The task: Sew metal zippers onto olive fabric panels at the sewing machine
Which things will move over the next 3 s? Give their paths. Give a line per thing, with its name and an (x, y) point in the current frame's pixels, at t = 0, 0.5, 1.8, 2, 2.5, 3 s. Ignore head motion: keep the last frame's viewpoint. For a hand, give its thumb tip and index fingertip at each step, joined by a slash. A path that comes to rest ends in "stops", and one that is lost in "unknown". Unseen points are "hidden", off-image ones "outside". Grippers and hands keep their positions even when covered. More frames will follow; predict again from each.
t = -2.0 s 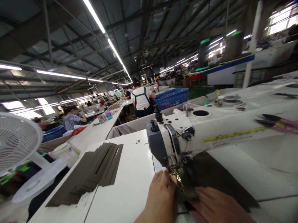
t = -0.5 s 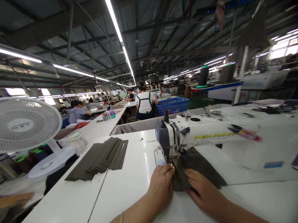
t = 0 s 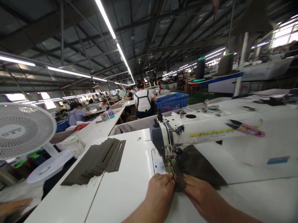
olive fabric panel with metal zipper: (193, 167) (190, 163) (188, 159) stops
left hand: (175, 183)/(178, 182) (170, 172)/(172, 175) (168, 168)/(170, 170) stops
right hand: (185, 189)/(173, 189) (180, 176)/(172, 180) (179, 167)/(175, 170) (181, 164)/(170, 166) (178, 163)/(168, 167) (177, 165)/(169, 167)

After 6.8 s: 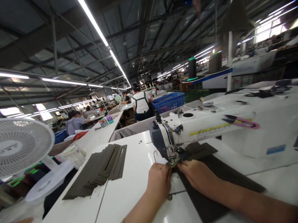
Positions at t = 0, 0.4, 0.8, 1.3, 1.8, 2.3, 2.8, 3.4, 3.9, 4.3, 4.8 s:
olive fabric panel with metal zipper: (207, 180) (211, 176) (213, 179) (215, 184) (214, 183) (212, 178) (205, 173) (203, 183) (197, 196) (194, 203) (190, 194)
left hand: (168, 169)/(172, 171) (172, 173)/(177, 171) (173, 174)/(177, 174) (173, 172)/(178, 171) (176, 171)/(178, 171) (173, 172)/(175, 171) (171, 170)/(174, 171) (182, 197)/(181, 193) (180, 195)/(185, 184) (181, 181)/(185, 178) (181, 171)/(181, 172)
right hand: (185, 170)/(179, 173) (184, 175)/(181, 180) (183, 171)/(175, 166) (178, 172)/(174, 167) (177, 173)/(173, 167) (176, 167)/(173, 167) (179, 165)/(173, 169) (215, 208)/(203, 197) (219, 198)/(212, 204) (204, 178)/(212, 195) (196, 189)/(183, 188)

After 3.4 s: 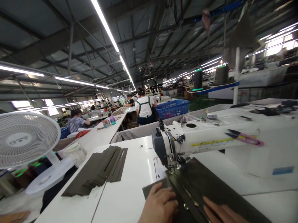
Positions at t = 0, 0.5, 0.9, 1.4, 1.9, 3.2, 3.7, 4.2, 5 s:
olive fabric panel with metal zipper: (203, 195) (195, 208) (191, 214) (188, 204) (202, 196) (201, 202) (210, 212) (208, 208) (207, 203)
left hand: (179, 207)/(179, 203) (178, 204)/(183, 194) (180, 191)/(184, 187) (180, 180)/(181, 181) (179, 205)/(180, 212) (170, 190)/(177, 182) (177, 190)/(181, 188) (175, 187)/(179, 186) (179, 211)/(186, 204)
right hand: outside/(201, 210) (217, 212)/(210, 218) (203, 189)/(210, 208) (194, 200)/(182, 197) (203, 179)/(198, 176) (185, 190)/(173, 179) (187, 188)/(175, 180) (183, 186)/(174, 177) outside

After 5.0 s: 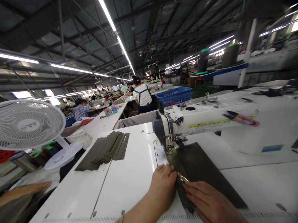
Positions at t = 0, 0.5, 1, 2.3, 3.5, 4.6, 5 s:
olive fabric panel with metal zipper: (198, 175) (196, 171) (194, 161) (189, 160) (190, 152) stops
left hand: (174, 181)/(180, 176) (176, 177)/(180, 173) (174, 167)/(177, 164) (175, 167)/(178, 163) (170, 160)/(173, 161) (168, 161)/(170, 166) (170, 160)/(174, 160)
right hand: (196, 203)/(184, 198) (183, 179)/(175, 165) (183, 167)/(172, 156) (175, 148)/(176, 152) (182, 164)/(170, 157) stops

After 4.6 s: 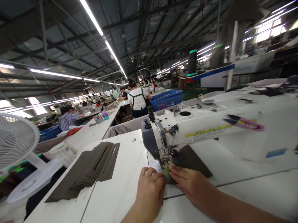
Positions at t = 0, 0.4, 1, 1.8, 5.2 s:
olive fabric panel with metal zipper: (185, 164) (187, 164) (185, 163) (184, 160) (199, 185)
left hand: (164, 180)/(166, 185) (166, 178)/(171, 177) (167, 179)/(168, 177) (168, 174)/(169, 177) (166, 186)/(170, 181)
right hand: (180, 180)/(167, 174) (178, 179)/(167, 174) (176, 177)/(168, 171) (176, 168)/(166, 171) (182, 158)/(189, 166)

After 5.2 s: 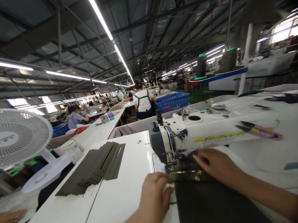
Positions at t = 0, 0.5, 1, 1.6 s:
left hand: (172, 189)/(176, 185) (172, 180)/(174, 187) (172, 176)/(174, 182) (171, 175)/(173, 177)
right hand: (189, 162)/(197, 171) (182, 178)/(174, 177) (182, 176)/(172, 175) (179, 172)/(172, 175)

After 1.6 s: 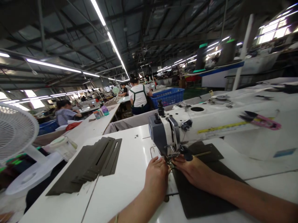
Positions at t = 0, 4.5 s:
left hand: (170, 167)/(172, 169) outside
right hand: (178, 164)/(171, 167) outside/(227, 217)

